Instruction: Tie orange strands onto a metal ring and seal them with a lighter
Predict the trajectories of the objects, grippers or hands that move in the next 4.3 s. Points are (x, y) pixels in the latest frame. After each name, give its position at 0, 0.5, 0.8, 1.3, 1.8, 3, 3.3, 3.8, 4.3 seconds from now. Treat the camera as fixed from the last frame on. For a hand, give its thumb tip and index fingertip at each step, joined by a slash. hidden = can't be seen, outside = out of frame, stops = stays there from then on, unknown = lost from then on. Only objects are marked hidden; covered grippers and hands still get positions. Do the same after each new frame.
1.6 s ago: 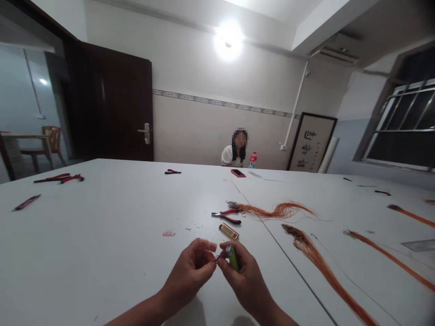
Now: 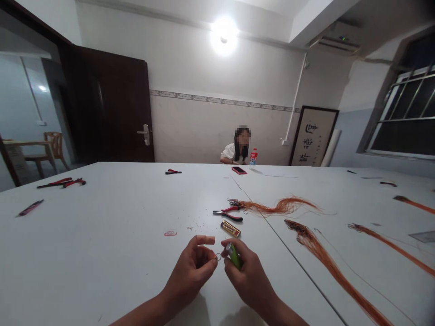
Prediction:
green lighter: (235, 256) (232, 255) (233, 257) (228, 264) (226, 267) (228, 261) (229, 260) (229, 260) (233, 257)
metal ring hook with orange strand: (219, 257) (218, 256) (218, 258) (219, 264) (218, 266) (216, 258) (215, 257) (216, 260) (216, 255)
right hand: (229, 264)/(221, 248) (222, 259)/(219, 251) (223, 263)/(219, 252) (228, 273)/(217, 252) (228, 278)/(215, 248) (223, 266)/(216, 251) (226, 267)/(217, 251) (221, 263)/(217, 252) (223, 251)/(221, 254)

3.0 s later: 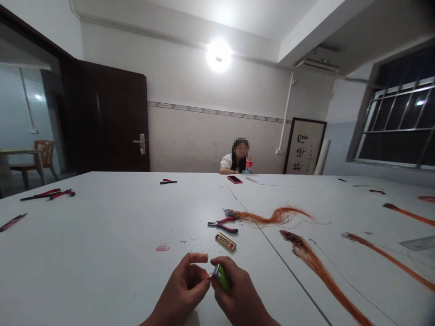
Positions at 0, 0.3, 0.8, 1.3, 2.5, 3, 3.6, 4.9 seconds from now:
green lighter: (223, 278) (224, 278) (224, 278) (228, 274) (229, 276) (228, 279) (233, 278) (232, 277)
right hand: (218, 284)/(210, 268) (221, 286)/(211, 268) (216, 281)/(211, 269) (217, 268)/(216, 271) (214, 283)/(214, 270) (213, 282)/(213, 271) (221, 286)/(218, 269) (216, 274)/(217, 283)

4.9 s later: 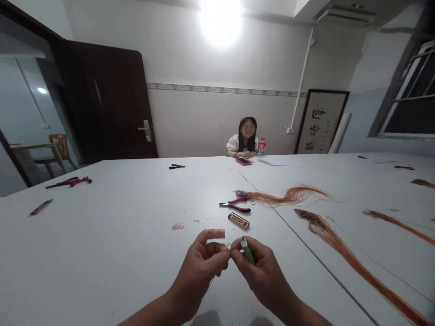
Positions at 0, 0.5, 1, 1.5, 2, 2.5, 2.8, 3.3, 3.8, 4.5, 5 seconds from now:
green lighter: (248, 253) (247, 253) (246, 254) (246, 253) (251, 253) (253, 254) (250, 264) (249, 261) (249, 263) (246, 255) (247, 261)
left hand: (232, 255)/(224, 238) (231, 255)/(224, 240) (231, 256)/(225, 241) (230, 257)/(224, 243) (229, 251)/(223, 240) (232, 258)/(227, 243) (225, 246)/(220, 233) (229, 249)/(223, 236) stops
right hand: (232, 251)/(233, 259) (231, 251)/(232, 260) (231, 252)/(234, 262) (230, 252)/(233, 262) (233, 252)/(232, 254) (235, 252)/(238, 261) (240, 244)/(235, 252) (248, 234)/(239, 266) (244, 237)/(241, 270) (245, 235)/(236, 250) (244, 236)/(237, 263)

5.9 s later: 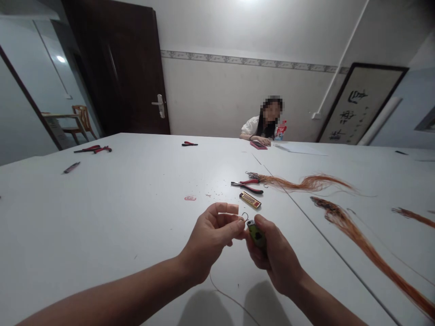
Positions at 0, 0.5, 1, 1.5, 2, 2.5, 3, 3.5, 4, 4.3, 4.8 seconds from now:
green lighter: (256, 235) (257, 238) (257, 235) (263, 231) (265, 227) (264, 227) (258, 217) (248, 240) (246, 249) stops
right hand: (254, 215)/(254, 247) (255, 217)/(253, 249) (255, 216)/(252, 247) (263, 209)/(251, 235) (247, 222)/(249, 231) (246, 222)/(248, 232) (250, 216)/(248, 222) (242, 242)/(240, 243) (242, 227)/(238, 229) (244, 222)/(243, 229) (243, 223)/(242, 231)

